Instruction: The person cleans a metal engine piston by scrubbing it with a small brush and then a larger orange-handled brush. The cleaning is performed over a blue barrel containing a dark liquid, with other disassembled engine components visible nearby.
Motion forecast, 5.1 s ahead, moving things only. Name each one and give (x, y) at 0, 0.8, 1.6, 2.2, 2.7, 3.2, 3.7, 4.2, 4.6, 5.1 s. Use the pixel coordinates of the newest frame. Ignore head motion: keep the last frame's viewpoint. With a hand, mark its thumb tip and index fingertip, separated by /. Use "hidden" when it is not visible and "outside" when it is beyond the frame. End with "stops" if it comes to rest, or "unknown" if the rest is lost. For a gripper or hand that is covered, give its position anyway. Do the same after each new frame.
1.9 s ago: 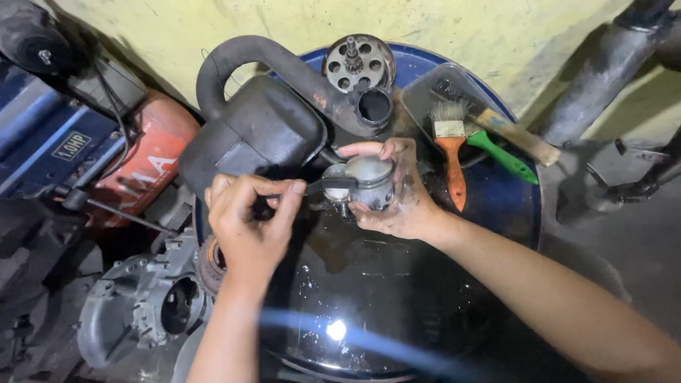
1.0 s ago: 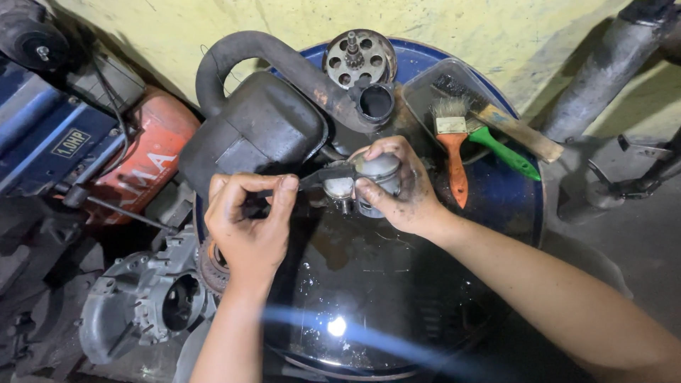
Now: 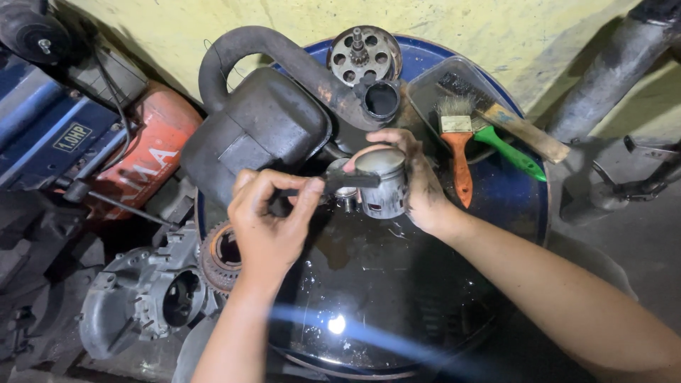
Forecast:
silver metal engine piston: (383, 184) (377, 171) stops
small black scrubbing brush: (330, 183) (324, 179) (326, 184) (345, 185) (322, 179) (337, 184) (333, 181) (336, 183) (346, 189) (322, 180)
left hand: (318, 179)/(304, 186) (313, 173)/(304, 183) (315, 177)/(304, 187) (334, 181)/(322, 194) (309, 173)/(298, 185) (326, 178)/(313, 193) (323, 174)/(310, 187) (324, 179)/(313, 193) (334, 181)/(324, 195) (308, 172)/(301, 185)
right hand: (410, 139)/(377, 142) (358, 207)/(366, 124) (358, 208)/(373, 138) (359, 199)/(374, 135) (356, 196)/(372, 145) (355, 199)/(377, 147) (353, 199)/(372, 150) (347, 201)/(370, 150) (354, 196)/(373, 149) (353, 200)/(373, 151)

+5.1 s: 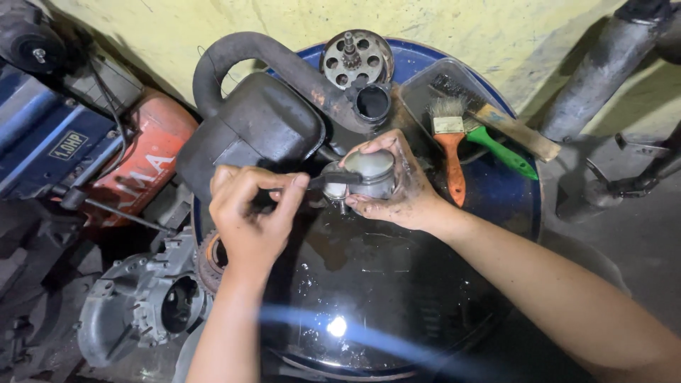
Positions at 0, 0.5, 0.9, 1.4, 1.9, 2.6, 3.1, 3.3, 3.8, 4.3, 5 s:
small black scrubbing brush: (315, 182) (355, 196) (340, 185) (326, 181) (313, 179) (317, 180) (334, 182) (332, 183) (316, 178) (342, 186) (343, 188)
left hand: (301, 174)/(294, 187) (342, 188)/(333, 201) (329, 180)/(320, 191) (316, 176)/(308, 186) (300, 170)/(293, 179) (305, 172)/(297, 181) (324, 175)/(315, 187) (321, 178)/(312, 191) (300, 170)/(292, 182) (333, 181)/(324, 191) (329, 183)/(322, 197)

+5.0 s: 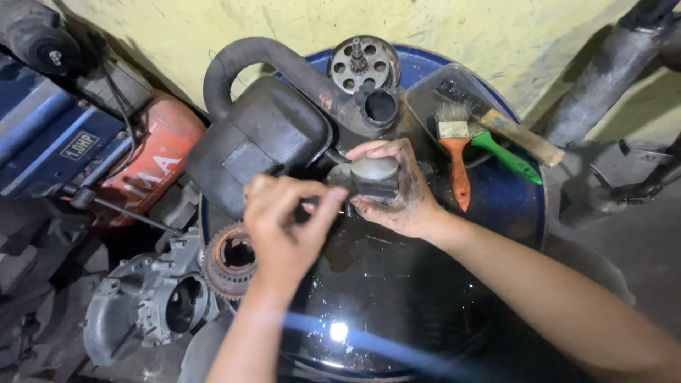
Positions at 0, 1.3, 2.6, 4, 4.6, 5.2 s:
small black scrubbing brush: (351, 191) (348, 191) (361, 196) (326, 188) (310, 187) (313, 187)
left hand: (337, 187)/(330, 200) (332, 188)/(330, 202) (342, 191)/(337, 209) (310, 181)/(307, 197) (294, 176)/(287, 190) (298, 175)/(290, 190)
right hand: (346, 205)/(369, 159) (346, 199)/(372, 162) (348, 206)/(370, 160) (344, 200)/(368, 162) (371, 171)/(368, 158) (382, 166)/(382, 155)

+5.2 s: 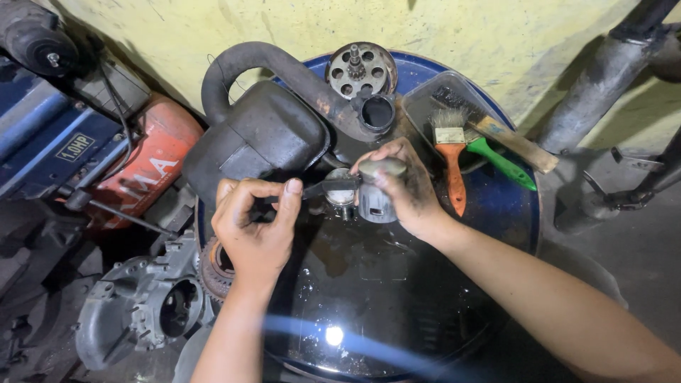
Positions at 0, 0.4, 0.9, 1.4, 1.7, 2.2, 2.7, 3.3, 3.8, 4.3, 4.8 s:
silver metal engine piston: (378, 191) (378, 185) (371, 178) (371, 178) (371, 180) (375, 179) (376, 181) (377, 179) (373, 179) stops
small black scrubbing brush: (310, 190) (327, 191) (333, 190) (345, 196) (333, 191) (322, 190) (345, 195) (352, 196) (337, 191) (350, 196) (321, 188)
left hand: (295, 179)/(287, 193) (314, 185)/(307, 193) (320, 184)/(312, 197) (331, 189)/(327, 206) (318, 187)/(315, 201) (309, 181)/(301, 194) (329, 189)/(321, 205) (338, 190)/(334, 209) (319, 186)/(320, 205) (337, 192)/(335, 211) (306, 180)/(305, 196)
right hand: (379, 170)/(379, 159) (401, 149)/(374, 151) (350, 218)/(363, 148) (355, 203)/(368, 149) (353, 212)/(356, 142) (354, 207)/(368, 156) (350, 207)/(350, 154) (352, 212)/(369, 151) (361, 208)/(381, 151) stops

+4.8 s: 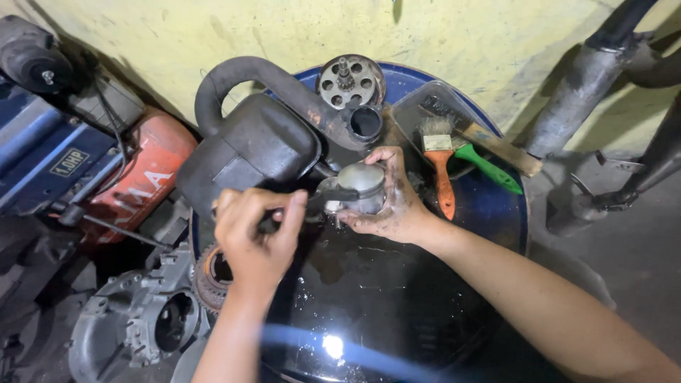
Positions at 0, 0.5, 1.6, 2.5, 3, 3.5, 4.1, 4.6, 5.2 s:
small black scrubbing brush: (313, 198) (344, 211) (313, 196) (310, 192) (318, 193) (312, 196) (311, 196) (334, 201) (332, 200)
left hand: (298, 190)/(297, 206) (331, 204)/(325, 219) (295, 190)/(293, 206) (294, 189)/(292, 203) (302, 188)/(297, 203) (297, 186)/(292, 199) (296, 186)/(291, 199) (323, 196)/(317, 211) (323, 195)/(314, 209)
right hand: (350, 215)/(376, 161) (347, 224)/(362, 155) (340, 229)/(352, 147) (344, 224)/(352, 150) (349, 205)/(350, 154) (348, 214)/(347, 170) (352, 209)/(362, 156) (350, 212)/(366, 163) (349, 208)/(366, 161)

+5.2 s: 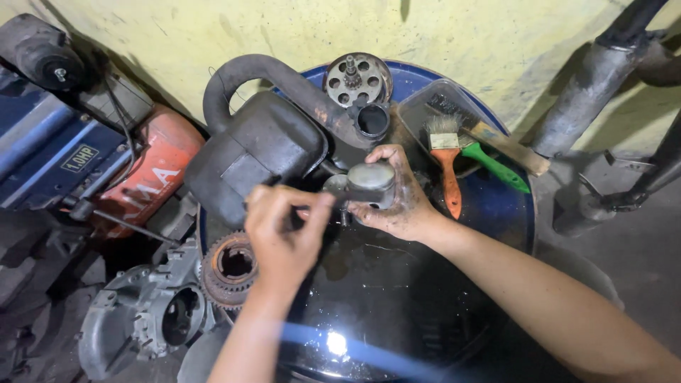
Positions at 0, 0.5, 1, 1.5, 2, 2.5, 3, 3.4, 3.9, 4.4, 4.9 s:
small black scrubbing brush: (338, 197) (315, 192) (341, 200) (297, 188) (329, 198) (314, 194) (334, 199) (322, 196) (329, 196) (311, 195) (332, 208)
left hand: (329, 192)/(320, 206) (301, 183)/(295, 195) (329, 196)/(322, 208) (278, 182)/(270, 193) (319, 191)/(309, 202) (299, 185)/(294, 200) (321, 193)/(314, 207) (308, 189)/(305, 205) (313, 191)/(309, 207) (295, 184)/(291, 198) (320, 199)/(312, 214)
right hand: (354, 205)/(372, 159) (356, 205)/(374, 157) (354, 204)/(371, 156) (352, 199)/(356, 171) (399, 159)/(363, 163) (359, 219)/(384, 156) (356, 212)/(366, 150) (353, 216)/(356, 157) (358, 203)/(360, 155) (344, 224)/(350, 154) (349, 219)/(350, 164)

